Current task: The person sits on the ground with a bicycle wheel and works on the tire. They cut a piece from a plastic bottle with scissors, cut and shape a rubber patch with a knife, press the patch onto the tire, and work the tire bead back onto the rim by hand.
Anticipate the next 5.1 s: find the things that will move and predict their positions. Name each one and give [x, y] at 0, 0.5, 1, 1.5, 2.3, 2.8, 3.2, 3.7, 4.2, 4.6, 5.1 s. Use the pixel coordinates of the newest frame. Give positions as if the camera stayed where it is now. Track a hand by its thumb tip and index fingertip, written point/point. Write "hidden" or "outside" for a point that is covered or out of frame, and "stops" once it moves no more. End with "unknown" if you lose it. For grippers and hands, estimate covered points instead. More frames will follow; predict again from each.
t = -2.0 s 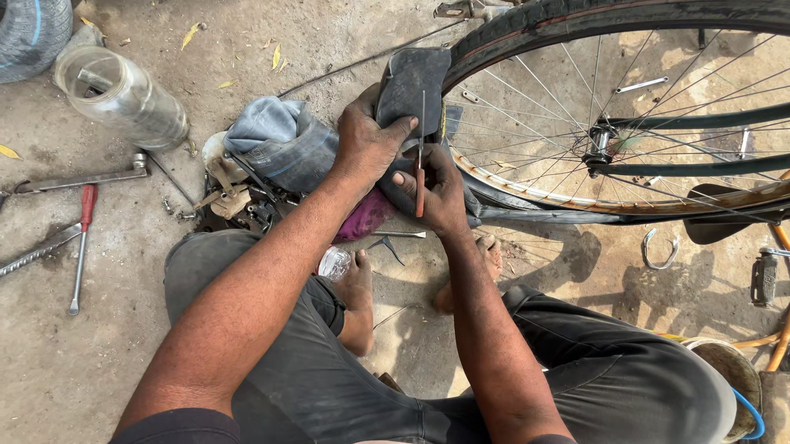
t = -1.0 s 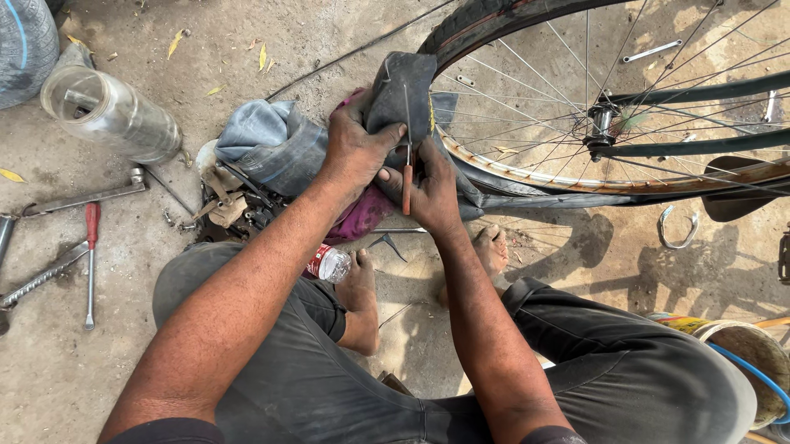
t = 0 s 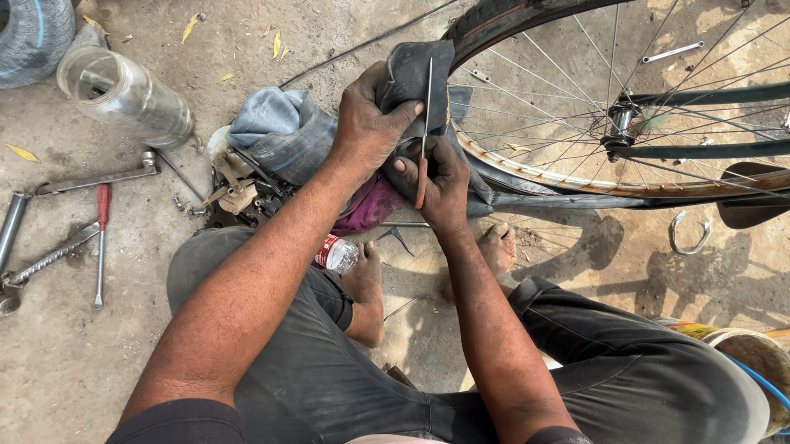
orange-handled scissors: [425, 142] [423, 142] [424, 137] [425, 150] [415, 147] [407, 144] [414, 141] [427, 145] [434, 145] [436, 143] [427, 141]
black rubber patch: [416, 84] [416, 89] [408, 95] [422, 93] [401, 94] [400, 94] [404, 98] [413, 105] [419, 109] [418, 108] [408, 111]
left hand: [422, 109]/[413, 81] [424, 116]/[416, 86] [413, 108]/[413, 87] [422, 109]/[416, 93] [413, 114]/[406, 98] [412, 113]/[409, 93] [416, 118]/[412, 102] [426, 101]/[425, 92] [428, 109]/[425, 101] [429, 115]/[428, 107] [424, 108]/[422, 105]
right hand: [393, 163]/[414, 154] [392, 163]/[414, 155] [392, 164]/[417, 162] [393, 167]/[415, 152] [387, 171]/[419, 145] [381, 170]/[410, 160] [388, 170]/[409, 155] [398, 167]/[414, 154] [407, 164]/[421, 145] stops

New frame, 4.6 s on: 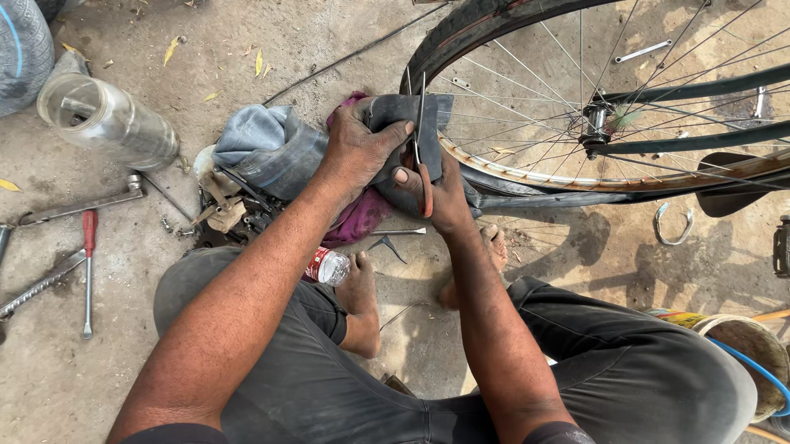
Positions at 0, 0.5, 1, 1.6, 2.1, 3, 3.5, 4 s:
orange-handled scissors: [417, 150] [408, 149] [414, 145] [400, 150] [380, 161] [368, 163] [374, 159] [410, 146]
black rubber patch: [397, 118] [388, 122] [391, 120] [369, 126] [341, 149] [330, 162] [333, 141] [359, 136]
left hand: [408, 125]/[407, 117] [403, 118]/[401, 115] [408, 121]/[403, 121] [395, 124]/[390, 124] [365, 144]/[369, 130] [351, 157]/[348, 150] [339, 105]/[341, 103] [370, 145]/[365, 123]
right hand: [393, 172]/[402, 158] [388, 171]/[396, 158] [394, 163]/[396, 158] [383, 173]/[384, 163] [365, 187]/[366, 179] [354, 189]/[353, 185] [360, 173]/[355, 166] [383, 162]/[389, 155]

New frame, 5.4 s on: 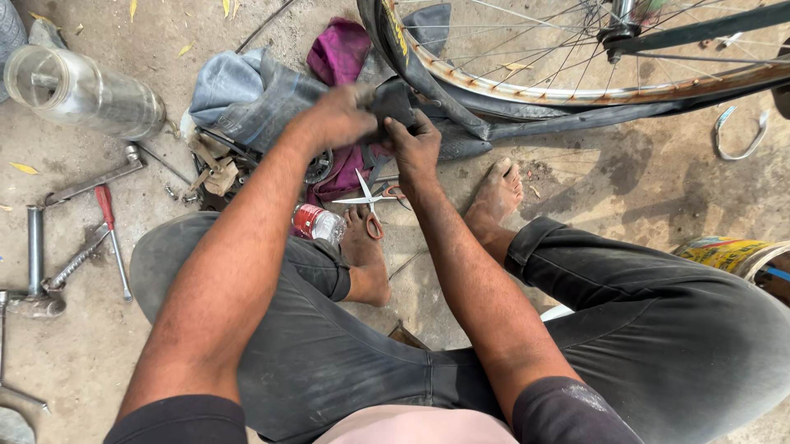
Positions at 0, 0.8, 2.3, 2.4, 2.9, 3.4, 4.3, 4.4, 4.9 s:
black rubber patch: [391, 106] [422, 61] [424, 62] [425, 62] [422, 68] [415, 70] hidden hidden hidden
bicycle wheel with tire: [611, 27] [611, 27] [611, 27] [611, 27] [611, 27] [611, 27] outside outside [585, 15]
black bicycle inner tube: [525, 127] [525, 127] [525, 127] [525, 127] [525, 127] [525, 127] [509, 100] [509, 98] [506, 108]
left hand: [386, 117]/[384, 92] [431, 65]/[441, 66] [427, 62]/[410, 92] [427, 57]/[410, 94] [416, 51]/[405, 59] [423, 51]/[407, 71] [392, 37]/[418, 24] [408, 41]/[423, 26] [420, 65]/[411, 59]
right hand: [384, 109]/[385, 103] [413, 64]/[425, 54] [411, 61]/[412, 53] [409, 61]/[412, 55] [403, 92]/[422, 52] [432, 44]/[444, 28] [373, 52]/[383, 9] [362, 54]/outside [422, 65]/[418, 42]

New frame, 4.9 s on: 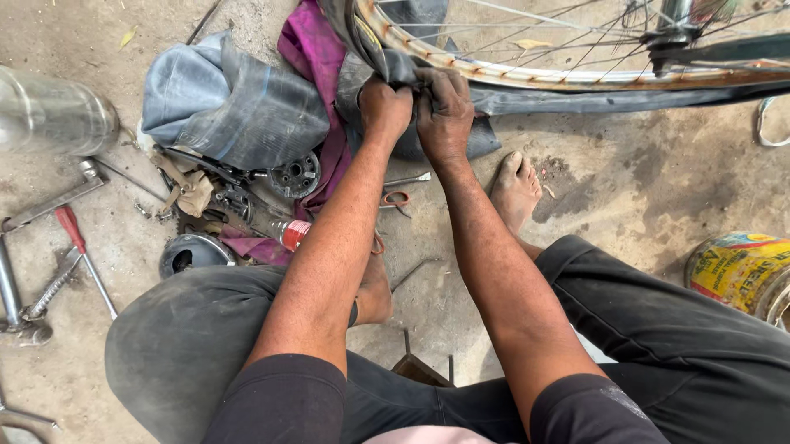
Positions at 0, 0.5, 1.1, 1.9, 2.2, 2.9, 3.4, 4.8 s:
bicycle wheel with tire: [642, 22] [641, 14] [656, 7] outside outside outside outside [705, 21]
black bicycle inner tube: [518, 104] [514, 100] [517, 99] [538, 101] [545, 114] stops
left hand: [415, 64]/[403, 54] [422, 57]/[389, 40] [358, 1]/outside [366, 30]/[357, 11] outside outside outside [378, 12]/outside
right hand: [419, 71]/[413, 45] [413, 66]/[410, 49] [402, 88]/[401, 41] [385, 115]/[398, 68] [337, 94]/[327, 56] [351, 71]/[347, 37] [516, 3]/outside [359, 100]/[366, 55]

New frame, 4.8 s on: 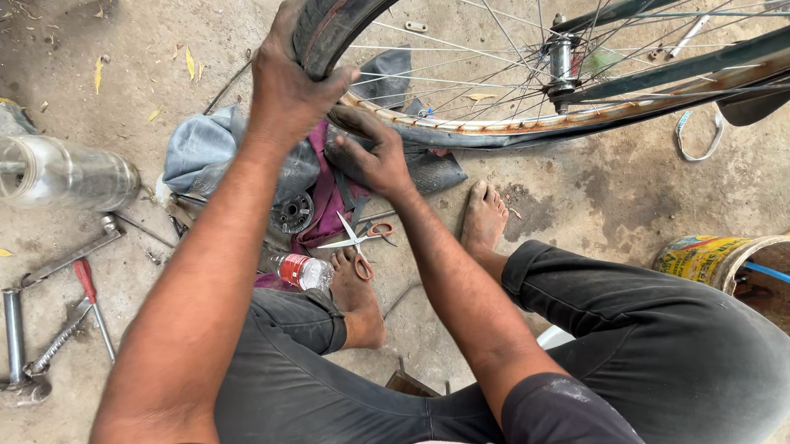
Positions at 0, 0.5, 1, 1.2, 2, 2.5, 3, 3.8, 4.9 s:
bicycle wheel with tire: [558, 55] [558, 57] [555, 61] [557, 64] [582, 71] [579, 62] [579, 56] [593, 38] [597, 32]
left hand: [347, 70]/outside [326, 58]/[313, 21] [324, 64]/[307, 27] [328, 72]/[301, 26] [375, 47]/[352, 21] [381, 71]/[349, 4] [400, 69]/outside [388, 71]/[367, 10] [389, 69]/[370, 10]
right hand: [340, 140]/[344, 106] [343, 157]/[355, 117] [321, 143]/[316, 107] [341, 135]/[341, 108] [377, 139]/[397, 127] [390, 167]/[403, 136] [381, 160]/[383, 142] [373, 149]/[385, 133] [368, 158]/[365, 137]

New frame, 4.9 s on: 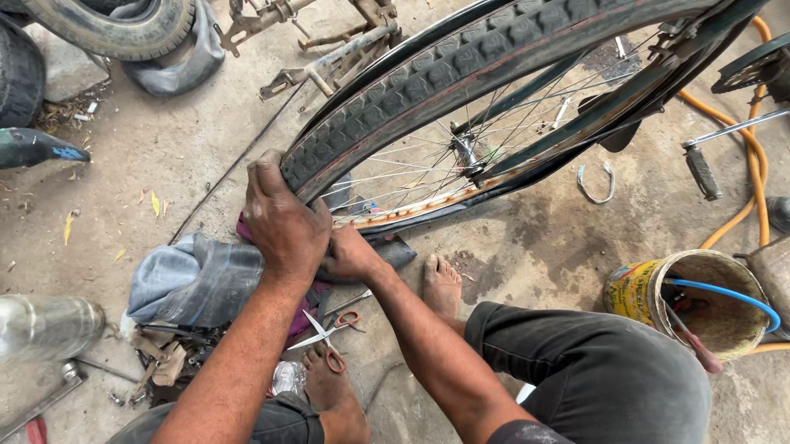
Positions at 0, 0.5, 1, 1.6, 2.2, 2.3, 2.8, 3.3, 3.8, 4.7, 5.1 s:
left hand: [308, 188]/[281, 154] [320, 198]/[285, 164] [318, 192]/[283, 156] [313, 194]/[280, 156] [308, 192]/[278, 155] [305, 191]/[278, 155] [321, 198]/[283, 148] [301, 189]/[287, 145] [303, 189]/[286, 146] [330, 203]/[286, 153] [310, 188]/[292, 155]
right hand: [316, 258]/[312, 240] [310, 262]/[304, 239] [307, 259]/[303, 232] [310, 248]/[305, 228] [307, 244]/[304, 231] [304, 240]/[305, 227] [312, 219]/[305, 211] [338, 181]/[326, 174] [351, 176]/[341, 162] [335, 193]/[329, 180] [326, 183]/[331, 184]

